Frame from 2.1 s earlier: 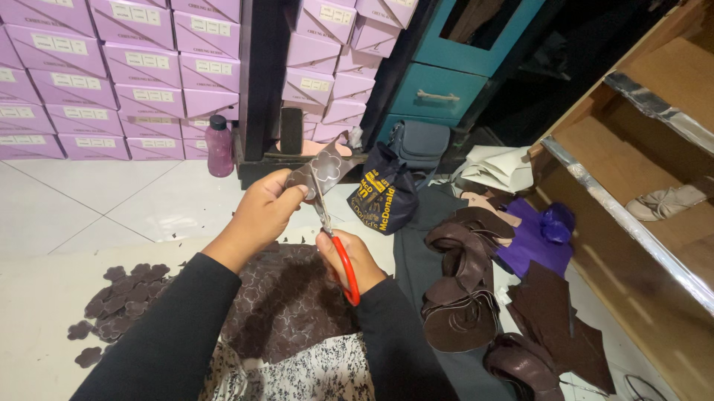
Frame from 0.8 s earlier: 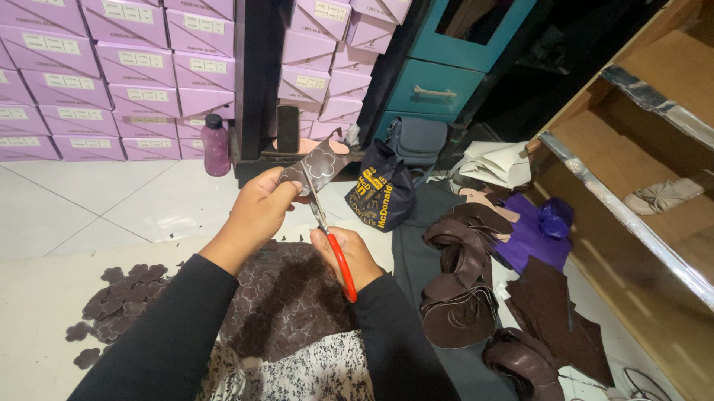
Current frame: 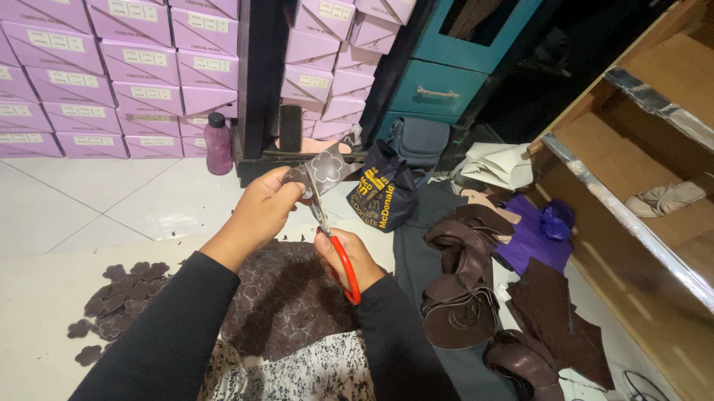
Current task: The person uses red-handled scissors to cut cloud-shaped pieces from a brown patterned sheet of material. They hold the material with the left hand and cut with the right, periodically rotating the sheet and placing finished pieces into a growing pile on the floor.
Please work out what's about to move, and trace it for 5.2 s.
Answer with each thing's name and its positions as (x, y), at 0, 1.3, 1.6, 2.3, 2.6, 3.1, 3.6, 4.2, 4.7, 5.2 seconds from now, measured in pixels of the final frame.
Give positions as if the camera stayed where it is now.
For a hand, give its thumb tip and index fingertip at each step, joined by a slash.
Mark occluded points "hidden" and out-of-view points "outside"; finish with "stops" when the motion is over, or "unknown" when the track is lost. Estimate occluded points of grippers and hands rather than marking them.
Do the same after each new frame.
left hand: (300, 185)/(313, 186) (306, 185)/(312, 188) (302, 183)/(305, 192) (295, 183)/(305, 185) (296, 190)/(301, 196) (293, 185)/(300, 191) (295, 192)/(298, 200) (295, 195)/(302, 200) (303, 197)/(306, 206) (297, 193)/(297, 206)
right hand: (320, 234)/(326, 258) (318, 235)/(316, 244) (313, 231)/(314, 248) (307, 235)/(317, 256) (306, 236)/(312, 255) (309, 234)/(313, 259) (308, 237)/(309, 259) (313, 237)/(309, 264) (310, 240)/(310, 259) (309, 236)/(313, 258)

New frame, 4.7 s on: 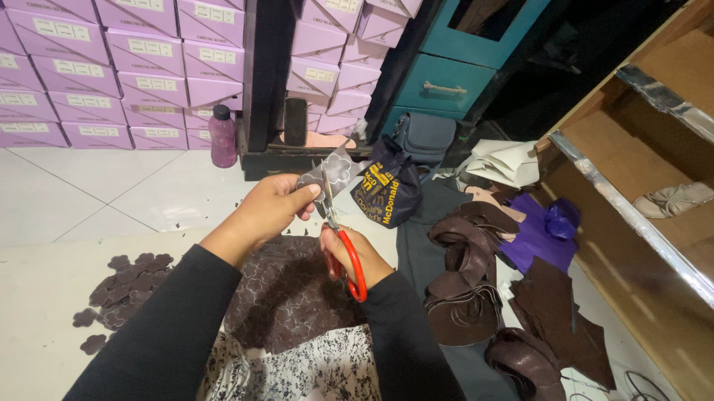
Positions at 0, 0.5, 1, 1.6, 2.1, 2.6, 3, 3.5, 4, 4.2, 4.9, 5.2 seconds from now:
red-handled scissors: (337, 231) (336, 229) (337, 231) (338, 229) (340, 228) (340, 229) (338, 224) (344, 225) (343, 225) (343, 224) (338, 224) (328, 218)
brown patterned strip: (334, 172) (333, 170) (328, 163) (330, 157) (332, 156) (334, 164) (332, 155) (330, 165) (331, 166) (331, 166) (327, 168) (320, 166)
left hand: (320, 187)/(323, 197) (315, 184)/(314, 197) (314, 177)/(320, 187) (316, 177)/(318, 186) (316, 174)/(322, 182) (314, 180)/(314, 187) (316, 169)/(320, 178) (323, 186)/(328, 194) (322, 179)/(319, 183) (324, 181)/(320, 184) (320, 179)/(322, 182) (313, 175)/(314, 182)
right hand: (327, 231)/(326, 251) (326, 228)/(330, 250) (329, 227)/(320, 249) (328, 223)/(325, 248) (331, 224)/(331, 250) (327, 232)/(334, 250) (324, 223)/(333, 244) (334, 220)/(329, 245) (332, 219)/(327, 240) (331, 217)/(327, 240) (329, 218)/(321, 240) (318, 209)/(307, 234)

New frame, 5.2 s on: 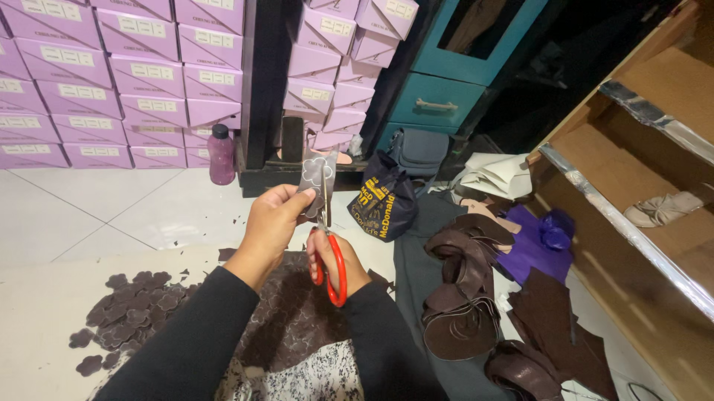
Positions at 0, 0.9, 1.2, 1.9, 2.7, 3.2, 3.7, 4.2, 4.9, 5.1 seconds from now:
brown patterned strip: (318, 179) (310, 177) (308, 177) (321, 180) (332, 180) (330, 187) (335, 183) (328, 187) stops
left hand: (311, 188)/(312, 195) (301, 187)/(301, 194) (294, 188)/(292, 197) (309, 192)/(312, 193) (316, 194)/(321, 185) (312, 192)/(318, 190) (314, 197)/(319, 194) (311, 188)/(315, 187) (311, 189)/(316, 192) (310, 191)/(314, 196)
right hand: (316, 223)/(305, 249) (313, 229)/(323, 256) (307, 232)/(323, 258) (310, 228)/(318, 255) (315, 225)/(318, 248) (314, 227)/(314, 252) (316, 223)/(315, 247) (307, 227)/(311, 253) (311, 225)/(315, 252) (311, 227)/(316, 255)

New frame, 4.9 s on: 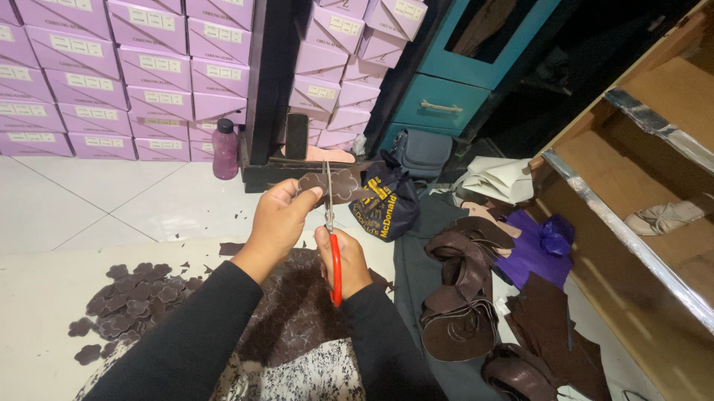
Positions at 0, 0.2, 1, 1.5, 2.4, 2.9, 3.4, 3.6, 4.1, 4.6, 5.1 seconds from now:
brown patterned strip: (338, 185) (335, 188) (335, 190) (334, 188) (337, 199) (334, 204) (341, 199) (337, 208) (336, 213) stops
left hand: (318, 189)/(323, 192) (317, 191)/(321, 196) (315, 194)/(317, 201) (314, 192)/(318, 193) (316, 200)/(320, 201) (308, 200)/(310, 203) (313, 191)/(321, 191) (313, 195)/(318, 198) stops
right hand: (317, 225)/(320, 252) (316, 227)/(320, 255) (319, 232)/(322, 260) (320, 230)/(324, 256) (321, 236)/(326, 263) (319, 241)/(327, 265) (319, 232)/(324, 257) (319, 237)/(322, 259) (317, 239)/(320, 260) (319, 240)/(326, 262) (317, 240)/(319, 261)

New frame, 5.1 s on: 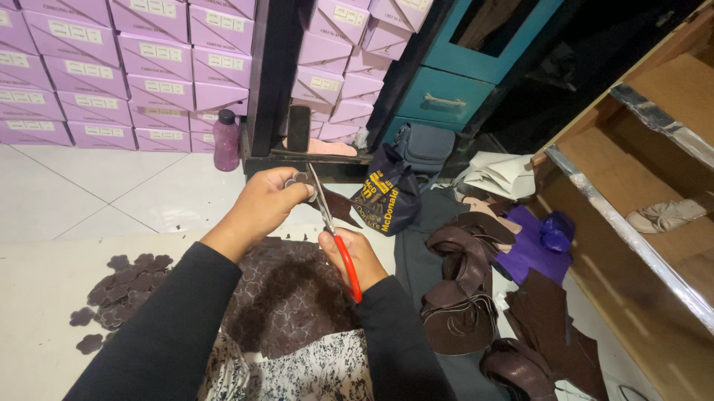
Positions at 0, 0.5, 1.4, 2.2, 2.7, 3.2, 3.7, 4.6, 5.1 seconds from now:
red-handled scissors: (335, 234) (338, 232) (339, 229) (376, 221) (391, 210) (391, 197) (346, 195) (385, 198) (420, 215)
brown patterned strip: (338, 206) (349, 203) (348, 201) (335, 224) (356, 224) (360, 214) (322, 216) (341, 208) (379, 231)
brown cloud-shaped cutout: hidden hidden (312, 198) (315, 211) (258, 198) (162, 228) hidden hidden hidden
pile of brown cloud-shaped cutouts: (127, 291) (127, 291) (127, 291) (127, 291) (127, 291) (127, 291) (127, 291) (127, 291) (144, 248)
left hand: (312, 187)/(317, 191) (321, 187)/(328, 191) (320, 195)/(325, 195) (323, 208)/(330, 212) (274, 196)/(268, 198) (165, 235)/(154, 232) (207, 187)/(186, 181) (232, 271)/(182, 264) (184, 273)/(133, 259)
right hand: (320, 231)/(322, 252) (325, 225)/(326, 250) (328, 219)/(328, 250) (349, 210)/(351, 217) (352, 211)/(369, 209) (359, 201)/(369, 199) (319, 207)/(328, 203) (356, 215)/(366, 210) (396, 242)/(395, 231)

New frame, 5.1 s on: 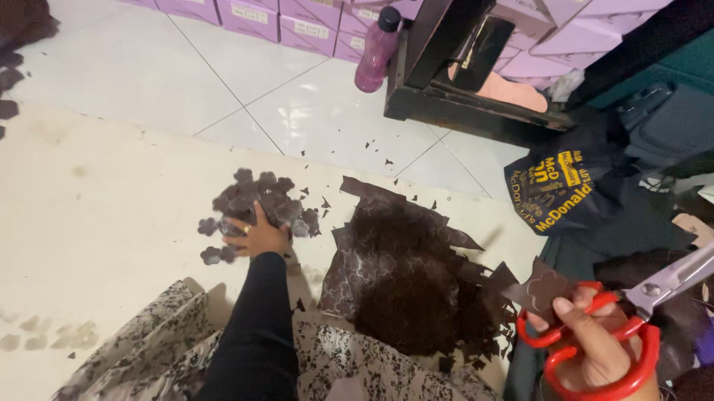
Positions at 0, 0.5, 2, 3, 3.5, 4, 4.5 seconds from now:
red-handled scissors: (625, 310) (607, 311) (629, 342) (613, 326) (600, 310) (591, 318) (579, 313)
brown patterned strip: (538, 292) (520, 298) (517, 321) (503, 319) (494, 310) (489, 322) (488, 315)
left hand: (293, 219)/(252, 190) (291, 219)/(252, 192) (281, 251)/(271, 247) (307, 226)/(316, 210) (339, 217)/(347, 191) (330, 263)/(335, 243) (330, 200)/(313, 166)
right hand: (561, 322)/(566, 306) (555, 312)/(561, 309) (568, 333)/(580, 335) (551, 329)/(557, 329) (539, 312)/(550, 321) (537, 319)/(538, 329) (524, 319)/(537, 317)

